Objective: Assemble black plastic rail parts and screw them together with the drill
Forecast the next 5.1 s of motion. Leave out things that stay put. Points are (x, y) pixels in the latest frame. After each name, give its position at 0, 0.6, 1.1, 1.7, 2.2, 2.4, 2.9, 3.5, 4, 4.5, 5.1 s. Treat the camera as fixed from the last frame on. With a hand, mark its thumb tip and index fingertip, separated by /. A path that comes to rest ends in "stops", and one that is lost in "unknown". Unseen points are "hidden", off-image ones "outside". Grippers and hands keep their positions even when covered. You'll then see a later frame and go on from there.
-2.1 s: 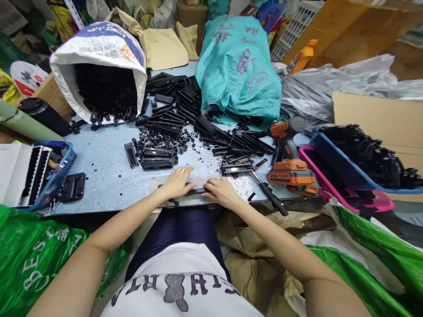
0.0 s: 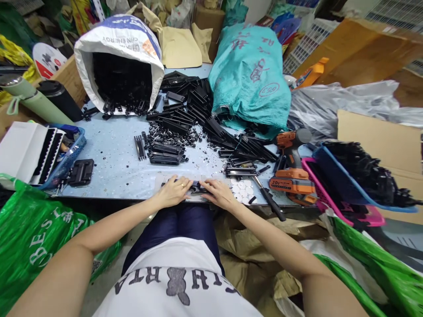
black plastic rail: (185, 186) (194, 244) (159, 194) (167, 170) stops
black plastic rail: hidden hidden hidden hidden (186, 157) (198, 176) (195, 182) (193, 178) (191, 177) (183, 175) (178, 183)
short black plastic arm: hidden hidden hidden hidden (146, 137) (152, 150) (152, 157) (183, 175) hidden hidden hidden
left hand: (189, 195)/(192, 182) (169, 248)/(191, 235) (168, 204)/(165, 183) (146, 133)/(141, 134) (154, 139)/(148, 132) (155, 151)/(152, 147) (160, 155)/(160, 156) (183, 179)/(184, 166) (184, 176)/(189, 165) (175, 176)/(178, 168) (179, 183)/(184, 179)
right hand: (203, 195)/(202, 183) (203, 216)/(180, 217) (182, 167)/(176, 165) (172, 124)/(169, 118) (185, 153)/(181, 150) (194, 168)/(193, 162) (194, 171)/(189, 166) (194, 179)/(192, 163) (189, 184)/(192, 164) (181, 184)/(179, 168) (256, 138)/(252, 138)

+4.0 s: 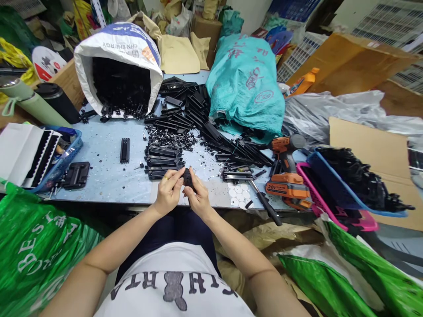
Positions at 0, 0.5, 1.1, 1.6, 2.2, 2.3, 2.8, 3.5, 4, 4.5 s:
black plastic rail: (188, 180) (180, 179) (174, 187) (170, 185) (170, 190) (169, 191) (169, 190) (174, 189) stops
left hand: (181, 180)/(186, 169) (172, 180)/(175, 172) (176, 187)/(181, 182) (171, 186)/(177, 179) (190, 202)/(185, 187) (190, 208)/(184, 189) (189, 206)/(185, 192) (155, 183)/(156, 180) (160, 191)/(162, 184) (187, 201)/(185, 188)
right hand: (185, 188)/(189, 168) (178, 188)/(176, 172) (252, 143)/(248, 142) (250, 133)/(248, 134) (193, 203)/(197, 198) (192, 203)/(196, 198) (193, 201)/(198, 197) (195, 170)/(191, 166) (191, 189)/(187, 186) (190, 201)/(188, 189)

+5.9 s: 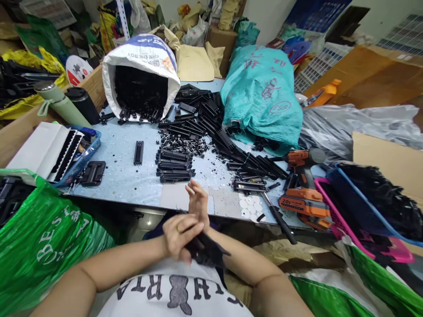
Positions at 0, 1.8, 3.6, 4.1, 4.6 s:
black plastic rail: (202, 247) (172, 173) stops
black plastic rail: hidden (197, 187) (195, 196) stops
right hand: (201, 205)/(191, 187) (200, 193)/(197, 182) (255, 139)/(265, 138) unknown

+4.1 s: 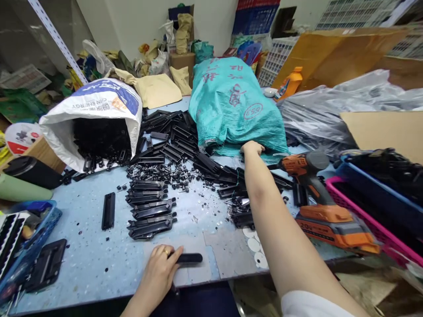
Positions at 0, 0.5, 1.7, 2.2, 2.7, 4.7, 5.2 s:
black plastic rail: (182, 258) (179, 262) (173, 267) stops
short black plastic arm: (172, 284) (174, 287) (167, 273) stops

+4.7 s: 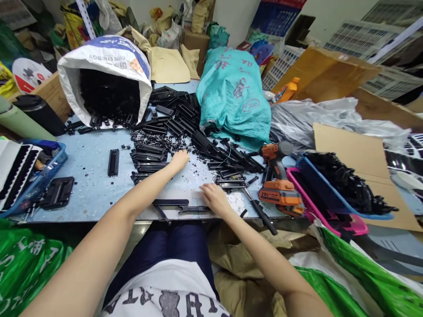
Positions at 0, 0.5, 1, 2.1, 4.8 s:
orange cordless drill: (279, 173) (279, 173) (279, 173) (279, 173) (159, 127)
left hand: (187, 156)/(191, 156) (150, 194)/(152, 190) (152, 200)/(158, 197) (174, 212)/(175, 199) (176, 171)/(167, 157)
right hand: (201, 191)/(200, 187) (196, 176)/(194, 173) (189, 201)/(188, 202) (190, 213)/(189, 199) (150, 140)/(151, 139)

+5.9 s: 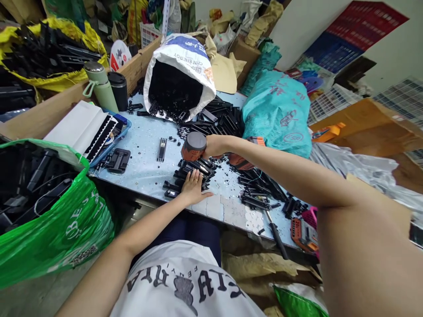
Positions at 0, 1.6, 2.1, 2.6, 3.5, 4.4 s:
orange cordless drill: (218, 148) (240, 164) (254, 157) (252, 165) (248, 184) (274, 215)
left hand: (213, 193)/(202, 174) (207, 187)/(199, 171) (204, 167)/(205, 159) (205, 169)/(204, 160) (198, 205)/(200, 183) (199, 202)/(201, 182)
right hand: (207, 160)/(205, 157) (222, 171)/(219, 167) (235, 164)/(237, 163) (235, 175)/(233, 172) (233, 191)/(233, 188) (258, 209)/(257, 203)

